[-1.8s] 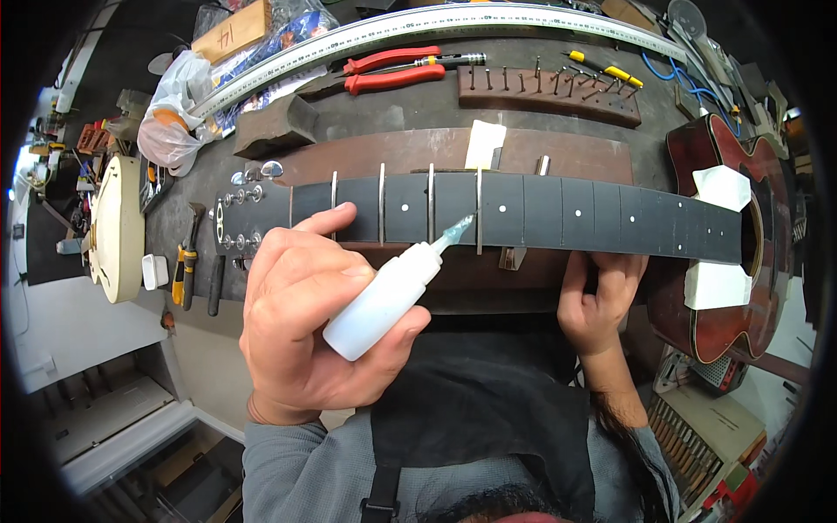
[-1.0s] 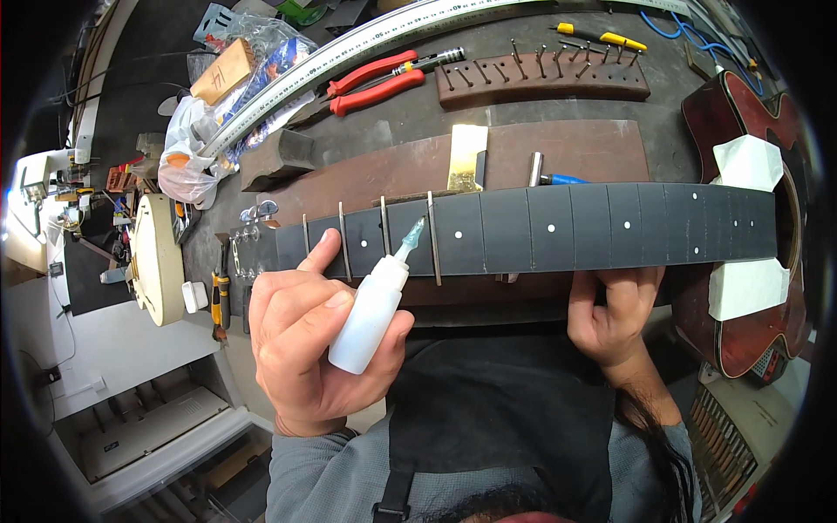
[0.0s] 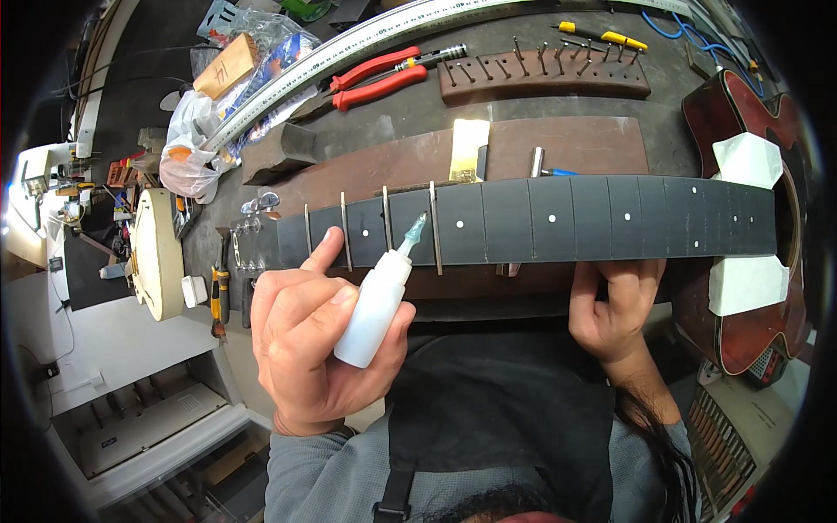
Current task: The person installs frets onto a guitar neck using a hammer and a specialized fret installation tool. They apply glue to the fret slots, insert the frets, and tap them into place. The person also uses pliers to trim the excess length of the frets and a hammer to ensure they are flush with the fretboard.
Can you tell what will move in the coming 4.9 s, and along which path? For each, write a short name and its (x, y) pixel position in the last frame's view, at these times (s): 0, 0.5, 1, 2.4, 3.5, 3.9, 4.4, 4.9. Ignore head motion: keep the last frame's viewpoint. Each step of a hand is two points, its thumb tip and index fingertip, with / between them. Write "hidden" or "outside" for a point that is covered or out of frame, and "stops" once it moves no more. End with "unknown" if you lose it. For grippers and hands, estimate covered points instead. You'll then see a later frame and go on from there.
small white glue bottle: (375, 306) (376, 300) (380, 320) (386, 349) (368, 289) (371, 298) (375, 318) (381, 336)
left hand: (406, 304)/(354, 279) (398, 297)/(356, 272) (407, 316)/(360, 298) (412, 349)/(366, 339) (407, 289)/(347, 274) (407, 295)/(349, 283) (396, 318)/(356, 300) (404, 336)/(365, 321)

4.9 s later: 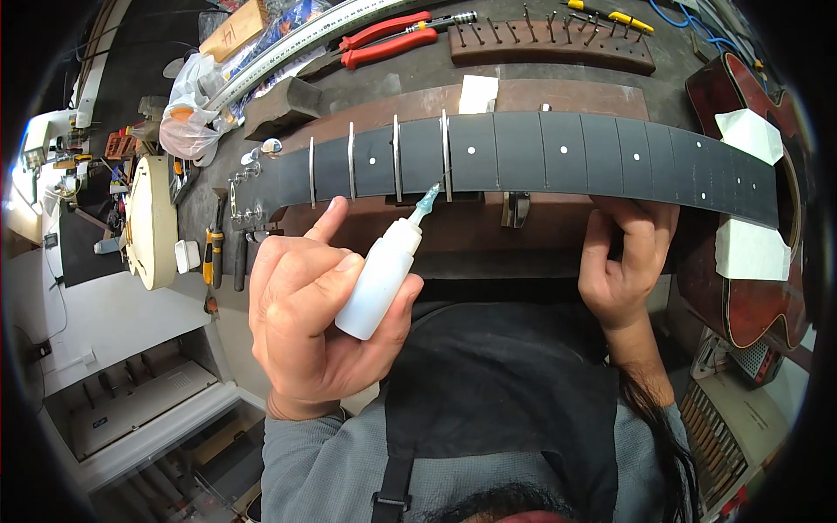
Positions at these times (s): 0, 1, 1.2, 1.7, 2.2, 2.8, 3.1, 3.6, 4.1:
small white glue bottle: (381, 276) (256, 314) (186, 266) (146, 214) (230, 153) (236, 156) (228, 159) stops
piece of fret wire: hidden hidden hidden hidden (539, 7) outside (615, 49) (485, 282) (487, 294)
left hand: (405, 277)/(366, 246) (264, 352)/(233, 282) (187, 295)/(180, 233) (149, 221)/(149, 198) (235, 154)/(231, 153) (243, 163)/(225, 145) (174, 214)/(160, 209) (445, 279)/(425, 279) (465, 311)/(457, 287)
right hand: (603, 215)/(599, 190) (606, 211)/(599, 187) (609, 215)/(602, 200) (647, 374)/(683, 341) outside outside (660, 60)/(668, 48) (537, 275)/(541, 274) (526, 314)/(548, 305)

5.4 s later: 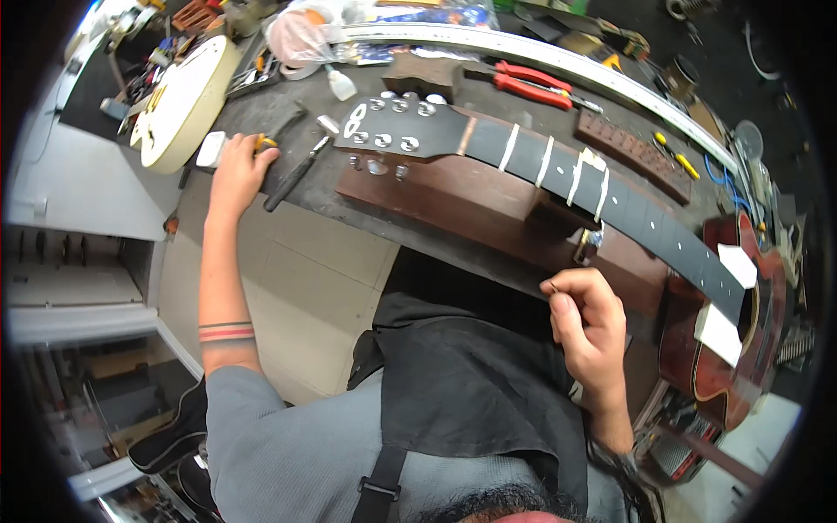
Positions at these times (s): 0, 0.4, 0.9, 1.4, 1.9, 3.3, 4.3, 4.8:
piece of fret wire: (553, 289) (531, 276) (573, 280) (580, 273) (577, 269) (581, 284) (662, 294) (638, 294)
yellow and black end nippers: (268, 139) (341, 262) (489, 295) (512, 300) (506, 300) (500, 314) (500, 308) (517, 321)
left hand: (270, 150)/(255, 138) (367, 304)/(379, 234) (458, 334)/(512, 282) (480, 335)/(532, 277) (474, 339)/(526, 285) (469, 368)/(528, 328) (463, 356)/(528, 330) (473, 360)/(543, 343)
right hand: (553, 299)/(547, 290) (537, 290)/(538, 275) (574, 297)/(583, 280) (581, 297)/(595, 283) (584, 290)/(592, 275) (581, 289)/(601, 283) (648, 293)/(658, 285) (635, 298)/(635, 285)

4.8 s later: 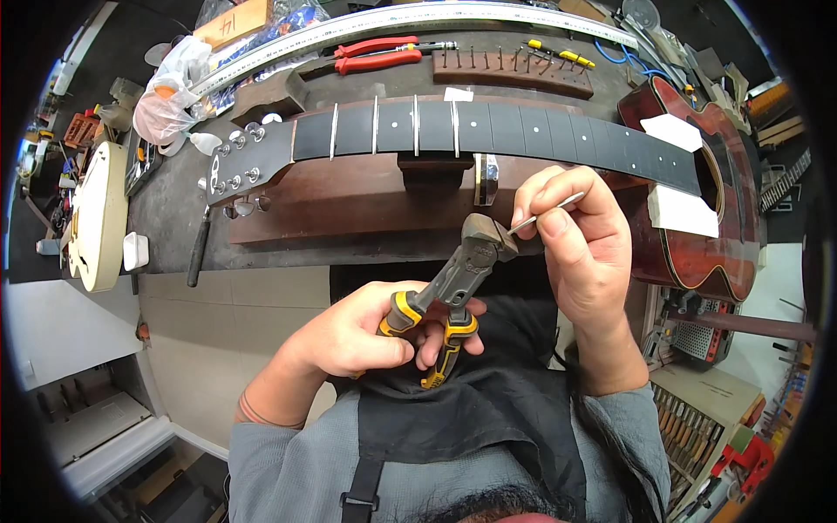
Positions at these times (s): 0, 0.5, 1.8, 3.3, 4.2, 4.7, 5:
piece of fret wire: (545, 213) (532, 220) (503, 234) (509, 208) (503, 214) (492, 211) (493, 211)
yellow and black end nippers: (442, 293) (440, 292) (443, 297) (446, 263) (445, 271) stops
left hand: (405, 353)/(476, 305) (406, 354)/(474, 309) (425, 359)/(474, 314) (415, 316)/(454, 247) (474, 319)/(453, 278) stops
right hand: (543, 220)/(536, 206) (521, 229)/(520, 220) (504, 232)/(527, 227) (525, 238)/(524, 201) (521, 229)/(557, 246) (509, 224)/(546, 245) (504, 225)/(545, 242)

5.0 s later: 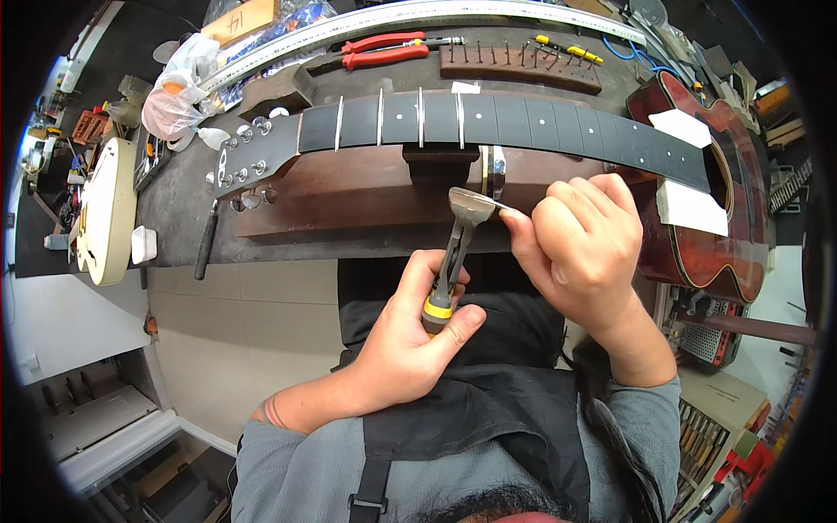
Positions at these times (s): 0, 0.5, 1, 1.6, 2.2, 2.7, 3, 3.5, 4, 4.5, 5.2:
piece of fret wire: (498, 204) (538, 229) (523, 208) (514, 211) (511, 212) (514, 216) (505, 218) (502, 212) (498, 206) (551, 175) (508, 192)
yellow and black end nippers: (449, 265) (466, 294) (460, 270) (461, 268) (461, 272) (457, 270) (455, 276) (450, 273) (435, 271) (158, 263) (178, 231)
left hand: (478, 314)/(460, 273) (467, 366)/(507, 278) (457, 350)/(483, 231) (449, 338)/(478, 225) (456, 336)/(475, 242) (468, 323)/(467, 240) (461, 324)/(468, 241) (461, 328)/(462, 241) (450, 337)/(442, 223) (169, 253)/(144, 236) (468, 215)/(491, 187)
right hand: (510, 219)/(551, 236) (514, 230)/(533, 208) (538, 237)/(536, 212) (537, 240)/(536, 215) (534, 241)/(531, 215) (529, 234)/(565, 247) (522, 232)/(557, 251) (517, 230)/(552, 241) (524, 228)/(540, 219) (562, 211)/(587, 208) (517, 230)/(548, 219)

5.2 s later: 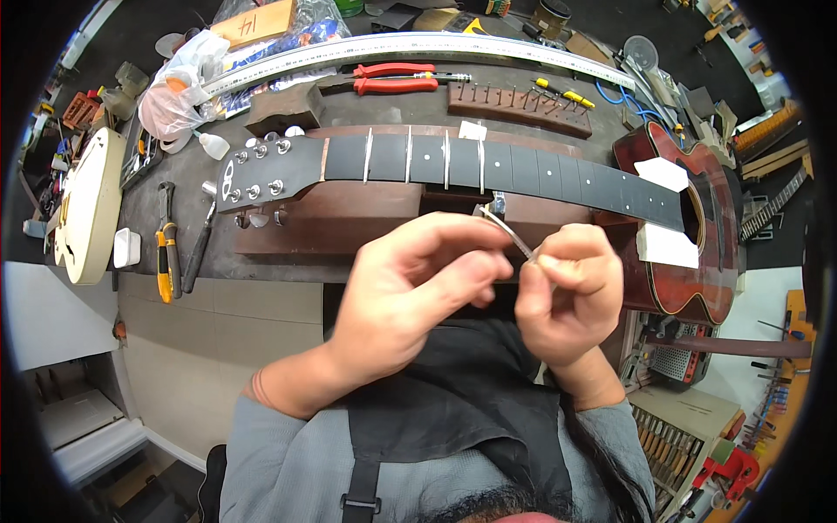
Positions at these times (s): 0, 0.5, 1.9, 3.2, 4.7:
piece of fret wire: (513, 234) (528, 301) (599, 218) (525, 181) (532, 184)
small blue-handled metal tool: hidden hidden (544, 209) (529, 312) (523, 307)
left hand: (484, 257)/(500, 231) (517, 312)/(518, 316) (546, 257)/(545, 245) (502, 347)/(514, 332) (503, 347)/(516, 327)
right hand: (516, 267)/(549, 261) (505, 333)/(526, 253) (588, 257)/(606, 182) (537, 218)/(524, 141) (542, 220)/(528, 145)

